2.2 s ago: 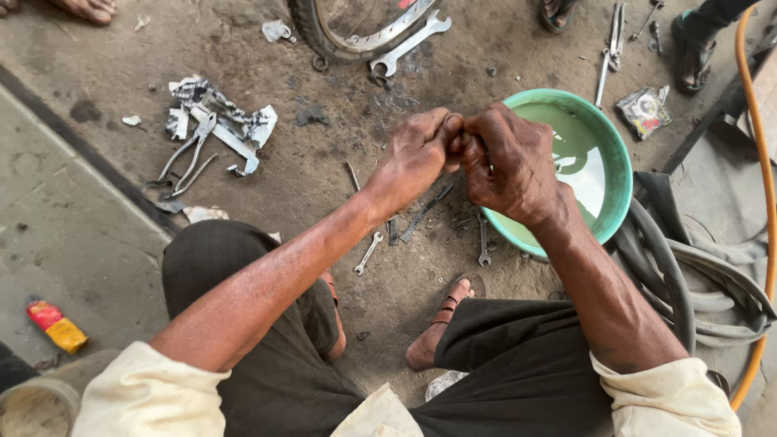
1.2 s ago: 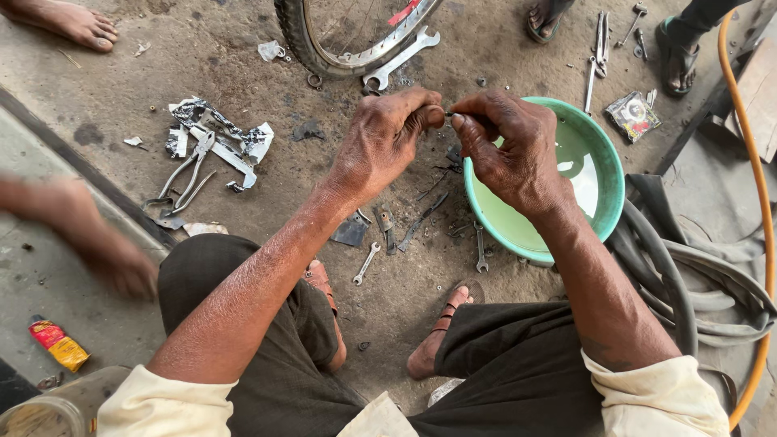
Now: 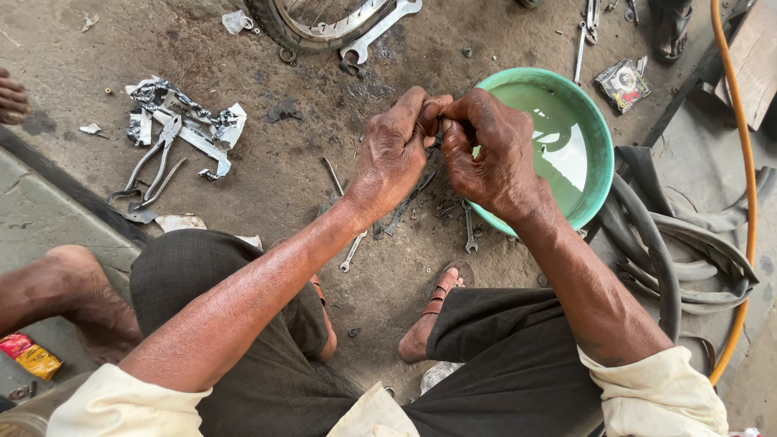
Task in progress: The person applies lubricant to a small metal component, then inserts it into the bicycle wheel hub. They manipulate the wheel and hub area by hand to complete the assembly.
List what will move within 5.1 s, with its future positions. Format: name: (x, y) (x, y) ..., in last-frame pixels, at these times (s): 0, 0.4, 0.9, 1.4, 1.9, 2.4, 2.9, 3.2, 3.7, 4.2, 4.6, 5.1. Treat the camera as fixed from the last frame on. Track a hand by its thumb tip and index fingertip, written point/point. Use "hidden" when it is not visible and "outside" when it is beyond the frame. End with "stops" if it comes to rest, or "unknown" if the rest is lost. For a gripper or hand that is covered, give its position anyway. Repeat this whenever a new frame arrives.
small metal valve pin with dark sleeve: (441, 118) (441, 112) (442, 104) (443, 95) (442, 101) (438, 110) (436, 123) (436, 116) (437, 104) (438, 90) (445, 92) (443, 86)
left hand: (428, 116)/(437, 114) (438, 109)/(427, 127) (437, 98)/(430, 110) (426, 112)/(433, 84) (424, 106)/(427, 84) (422, 103)/(430, 83) (423, 119)/(429, 115) (428, 121)/(422, 125) (421, 114)/(418, 137) (422, 83)/(421, 89) (428, 98)/(433, 78) (426, 99)/(433, 58)
right hand: (453, 121)/(452, 121) (452, 124)/(451, 120) (459, 107)/(451, 109) (458, 98)/(452, 101) (451, 103)/(448, 104) (449, 115)/(446, 109) (449, 122)/(448, 125) (445, 126)/(443, 124) (441, 134)/(436, 135) (459, 94)/(456, 97) (458, 93)/(455, 93) (453, 89)/(451, 86)

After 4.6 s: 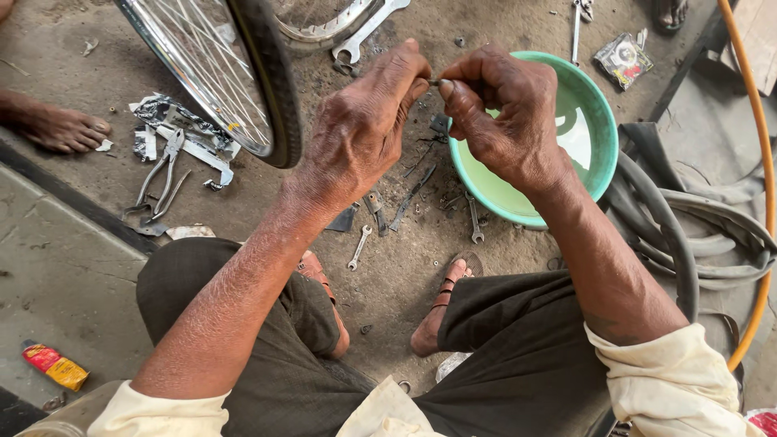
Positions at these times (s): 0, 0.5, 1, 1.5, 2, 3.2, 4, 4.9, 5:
left hand: (417, 91)/(420, 70) (417, 91)/(420, 50) (406, 86)/(415, 56) (414, 81)/(417, 97) (408, 86)/(407, 91) (419, 80)/(419, 71) (406, 94)/(416, 67) (424, 103)/(423, 121) (425, 101)/(421, 122)
right hand: (446, 83)/(445, 83) (442, 79)/(440, 76) (438, 86)/(435, 84) (433, 93)/(427, 85) (435, 94)/(433, 86) (448, 73)/(443, 79) (439, 92)/(441, 89) (434, 110)/(436, 109) (433, 112)/(436, 109)

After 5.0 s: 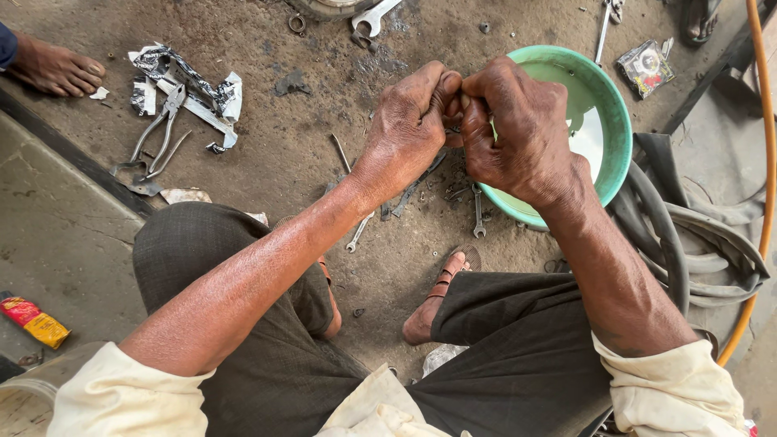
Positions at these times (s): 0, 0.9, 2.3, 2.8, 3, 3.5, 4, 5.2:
small metal valve pin with dark sleeve: hidden (473, 54) (463, 70) (460, 88) (464, 85) (475, 79) (475, 84) hidden
left hand: (455, 83)/(447, 105) (449, 46)/(449, 47) (455, 56)/(454, 59) (455, 75)/(451, 94) (458, 83)/(449, 96) (454, 92)/(467, 54) (446, 95)/(461, 71) (457, 96)/(451, 115)
right hand: (465, 95)/(470, 93) (494, 61)/(486, 57) (475, 74)/(478, 69) (473, 87)/(474, 88) (471, 87)/(472, 91) (490, 80)/(487, 86) (483, 85)/(486, 82) (476, 100)/(478, 100)

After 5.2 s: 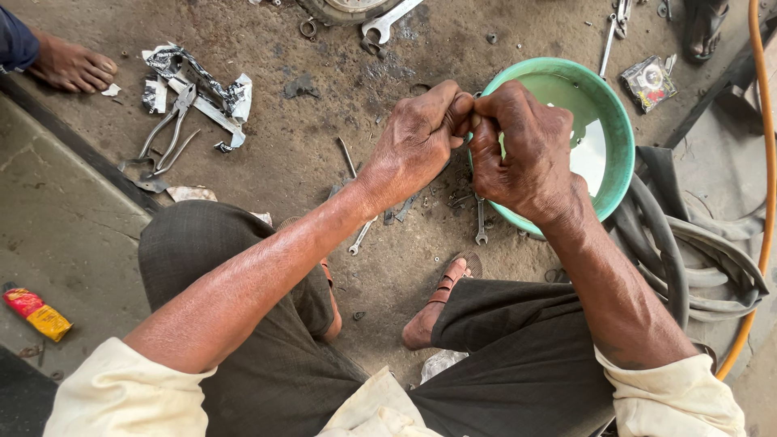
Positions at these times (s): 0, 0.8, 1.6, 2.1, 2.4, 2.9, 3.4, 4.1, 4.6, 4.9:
small metal valve pin with dark sleeve: hidden (480, 75) (475, 82) (469, 93) (464, 95) (466, 105) (471, 86) (473, 75) (468, 58) (471, 67)
left hand: (460, 107)/(454, 126) (463, 68)/(463, 66) (454, 89)/(461, 74) (455, 86)/(456, 79) (453, 88)/(452, 85) (451, 109)/(451, 103) (456, 81)/(453, 74) (459, 87)/(462, 58) (447, 60)/(441, 64) (454, 77)/(452, 77)
right hand: (478, 112)/(480, 113) (495, 82)/(497, 80) (486, 84)/(481, 83) (478, 93)/(476, 94) (474, 98)/(479, 96) (477, 105)/(473, 109) (488, 93)/(484, 94) (485, 84)/(489, 75) (481, 314)/(384, 198) (480, 356)/(367, 311)

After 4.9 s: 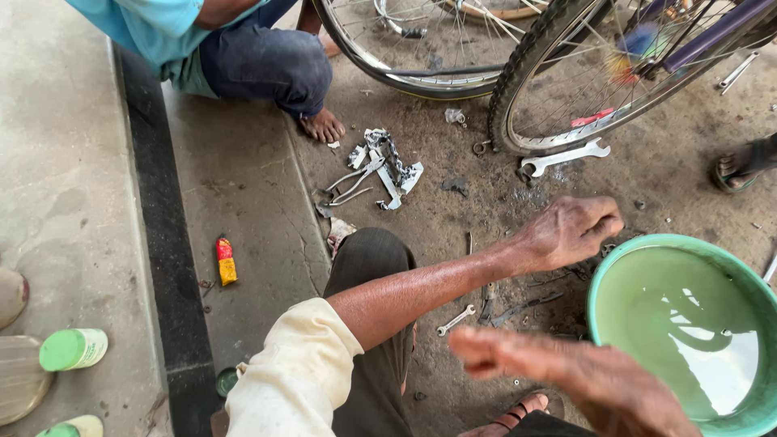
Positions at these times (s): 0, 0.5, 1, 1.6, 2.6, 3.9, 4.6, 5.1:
small metal valve pin with dark sleeve: (631, 224) (634, 238) (636, 243) (630, 250) (617, 267) (629, 249) (621, 261) (611, 267)
left hand: (611, 226)/(608, 225) (605, 234)/(618, 231) (621, 242)/(619, 235) (617, 249)/(622, 242) (596, 258)/(601, 268) (608, 244)/(613, 242) (612, 250)/(598, 265) (595, 260)/(589, 263)
right hand: outside/(508, 362) (616, 262)/(631, 217) (646, 251)/(656, 234) (638, 260)/(642, 253) (627, 277)/(628, 269) (640, 256)/(636, 248) (633, 265)/(633, 262) (620, 270)/(621, 272)

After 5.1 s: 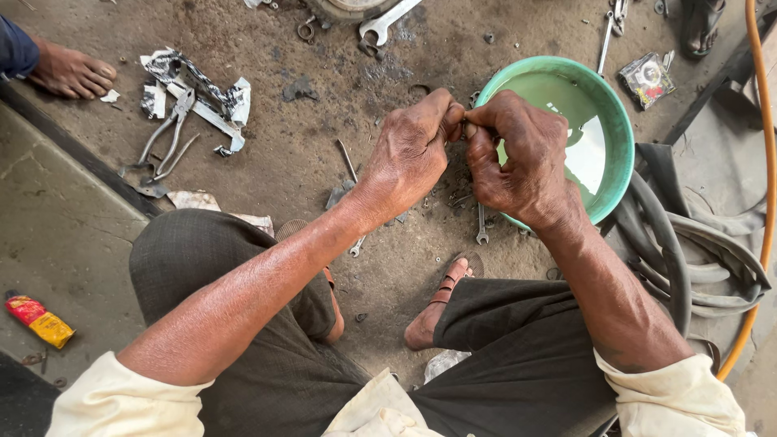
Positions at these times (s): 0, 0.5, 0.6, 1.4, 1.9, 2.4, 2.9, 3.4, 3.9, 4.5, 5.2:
small metal valve pin with dark sleeve: (465, 121) (470, 115) (471, 114) (481, 100) (472, 116) (471, 110) (471, 105) (479, 106) (471, 118) (471, 108) (470, 97)
left hand: (449, 119)/(445, 126) (453, 121)/(444, 131) (458, 122)/(444, 135) (457, 110)/(466, 79) (444, 120)/(470, 75) (443, 130)/(465, 99) (465, 92)/(460, 98) (467, 101)/(463, 109) (466, 109)/(458, 128) (460, 111)/(446, 119) (458, 98)/(452, 100)
right hand: (473, 122)/(474, 124) (477, 127)/(475, 126) (479, 127)/(477, 127) (488, 106)/(494, 108) (480, 116)/(483, 120) (476, 120)/(474, 122) (484, 108)/(483, 107) (492, 104)/(489, 107) (479, 119)/(482, 120) (475, 119)/(478, 118) (488, 95)/(479, 105)

